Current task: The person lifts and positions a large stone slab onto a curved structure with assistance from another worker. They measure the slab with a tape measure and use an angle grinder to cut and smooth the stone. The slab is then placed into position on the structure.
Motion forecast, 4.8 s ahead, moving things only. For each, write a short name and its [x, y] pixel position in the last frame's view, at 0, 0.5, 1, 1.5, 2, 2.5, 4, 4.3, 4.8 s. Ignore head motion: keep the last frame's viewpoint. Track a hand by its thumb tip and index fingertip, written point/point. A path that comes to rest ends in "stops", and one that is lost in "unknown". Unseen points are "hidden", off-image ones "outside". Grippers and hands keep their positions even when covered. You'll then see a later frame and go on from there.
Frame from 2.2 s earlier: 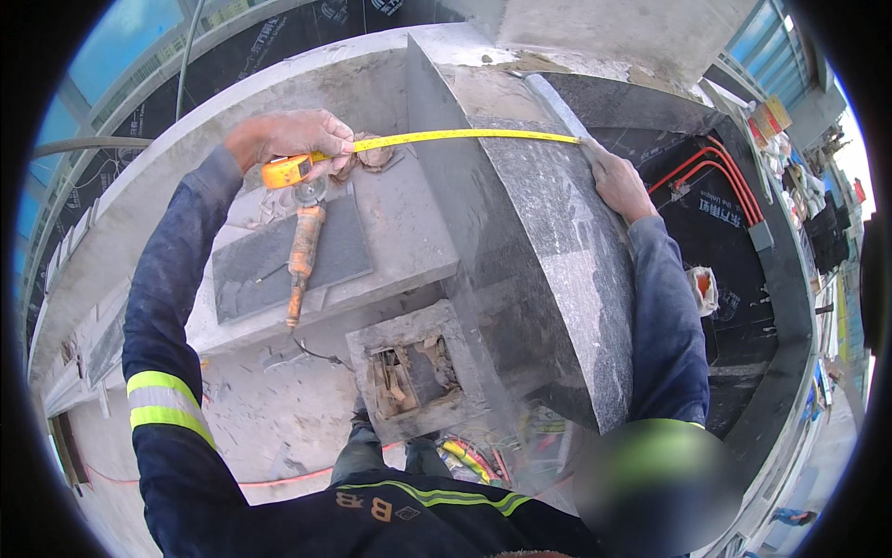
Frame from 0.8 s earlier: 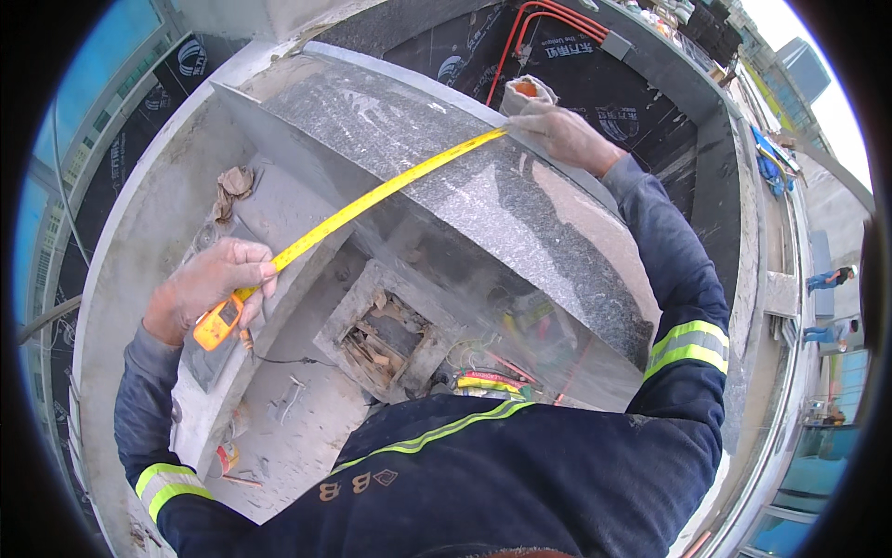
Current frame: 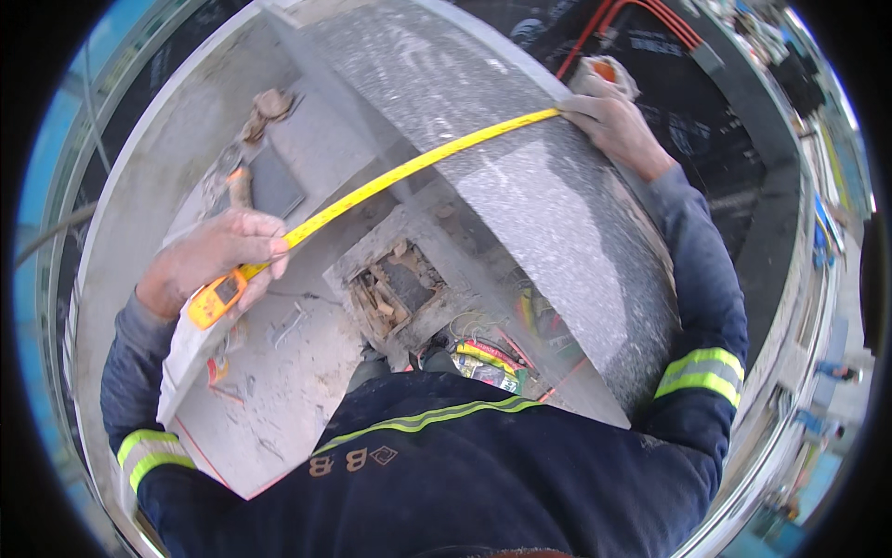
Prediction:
orange tape measure with yellow blade: [217, 299] [229, 324] [233, 333] [250, 337] [320, 430] [354, 481] [403, 518] [381, 500] [334, 457]
left hand: [286, 246]/[274, 275] [295, 258]/[281, 293] [297, 268]/[283, 302] [308, 266]/[288, 295] [401, 385]/[384, 401] [431, 430]/[416, 442] [452, 464]/[437, 476] [440, 445]/[425, 458] [397, 403]/[386, 419]
right hand: [571, 116]/[565, 106] [576, 119]/[565, 107] [580, 119]/[565, 108] [592, 126]/[591, 116] [665, 221]/[668, 214] [664, 235]/[663, 226] [661, 228]/[665, 224] [659, 216]/[664, 214] [632, 175]/[637, 176]

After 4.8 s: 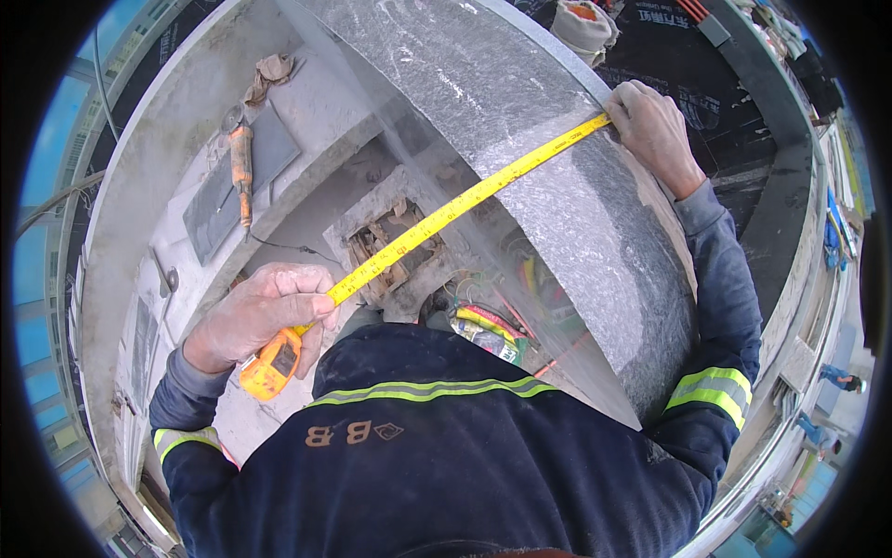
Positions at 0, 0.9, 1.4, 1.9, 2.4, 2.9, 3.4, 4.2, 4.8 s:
orange tape measure with yellow blade: [270, 365] [273, 361] [297, 343] [278, 312] [273, 280] [249, 260] [261, 277] [217, 242] [195, 222]
dusty orange angle grinder: [241, 158] [241, 158] [241, 158] [241, 158] [241, 158] [241, 158] [241, 158] [246, 141] [235, 222]
left hand: [332, 303]/[324, 325] [328, 300]/[321, 326] [340, 277]/[346, 290] [295, 263]/[313, 279] [284, 242]/[289, 251] [251, 225]/[268, 226] [256, 255]/[264, 258] [209, 204]/[202, 207] [234, 216]/[281, 198]
right hand: [613, 105]/[620, 108] [614, 106]/[621, 109] [554, 90]/[563, 80] [568, 128]/[596, 138] [297, 279]/[317, 278] [237, 269]/[255, 271] [251, 285]/[257, 275] [253, 163]/[269, 144] [243, 254]/[266, 220]

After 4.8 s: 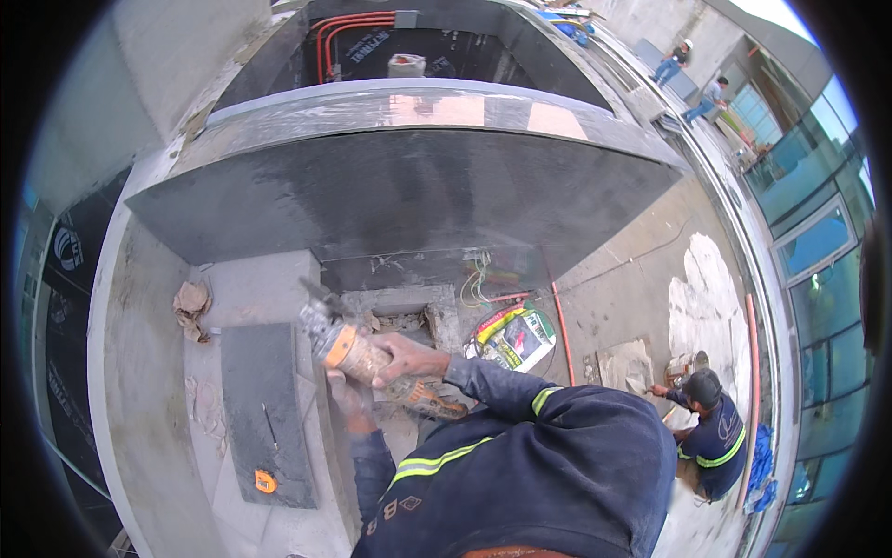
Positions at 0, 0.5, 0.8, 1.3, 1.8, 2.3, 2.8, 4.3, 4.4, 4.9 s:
dusty orange angle grinder: [351, 352] [525, 252] [528, 247] [466, 232] [454, 212] [452, 209] [462, 209] [472, 209] [481, 208] [529, 206]
left hand: [328, 375]/[342, 333] [512, 361]/[504, 330] [513, 317]/[494, 300] [472, 294]/[461, 290] [461, 267]/[452, 262] [458, 261]/[449, 256] [466, 260]/[456, 253] [475, 259]/[458, 247] [484, 255]/[467, 244] [519, 256]/[506, 247]
right hand: [374, 388]/[353, 356] [542, 306]/[484, 257] [505, 259]/[508, 236] [448, 246]/[460, 226] [436, 224]/[447, 206] [435, 221]/[444, 200] [445, 218]/[454, 198] [459, 218]/[468, 195] [467, 217]/[477, 196] [515, 213]/[523, 196]

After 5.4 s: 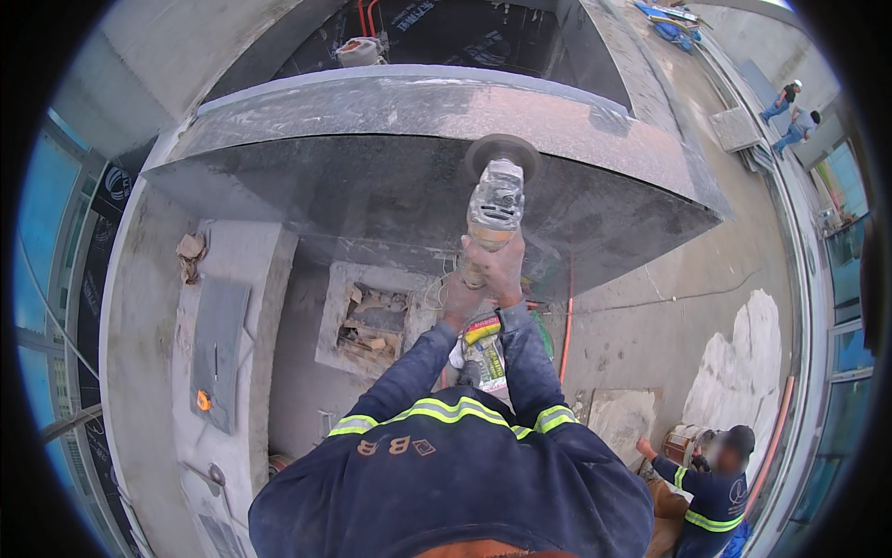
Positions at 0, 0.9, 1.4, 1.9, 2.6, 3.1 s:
dusty orange angle grinder: [491, 232] [440, 224] [509, 238] [552, 243] [459, 225] [510, 236]
left hand: [494, 281]/[484, 267] [464, 266]/[451, 248] [512, 286]/[501, 269] [538, 291]/[531, 274] [484, 273]/[468, 252] [515, 286]/[503, 267]
right hand: [464, 240]/[486, 215] [418, 233]/[442, 207] [486, 245]/[509, 222] [529, 250]/[546, 228] [442, 237]/[466, 208] [493, 246]/[515, 221]

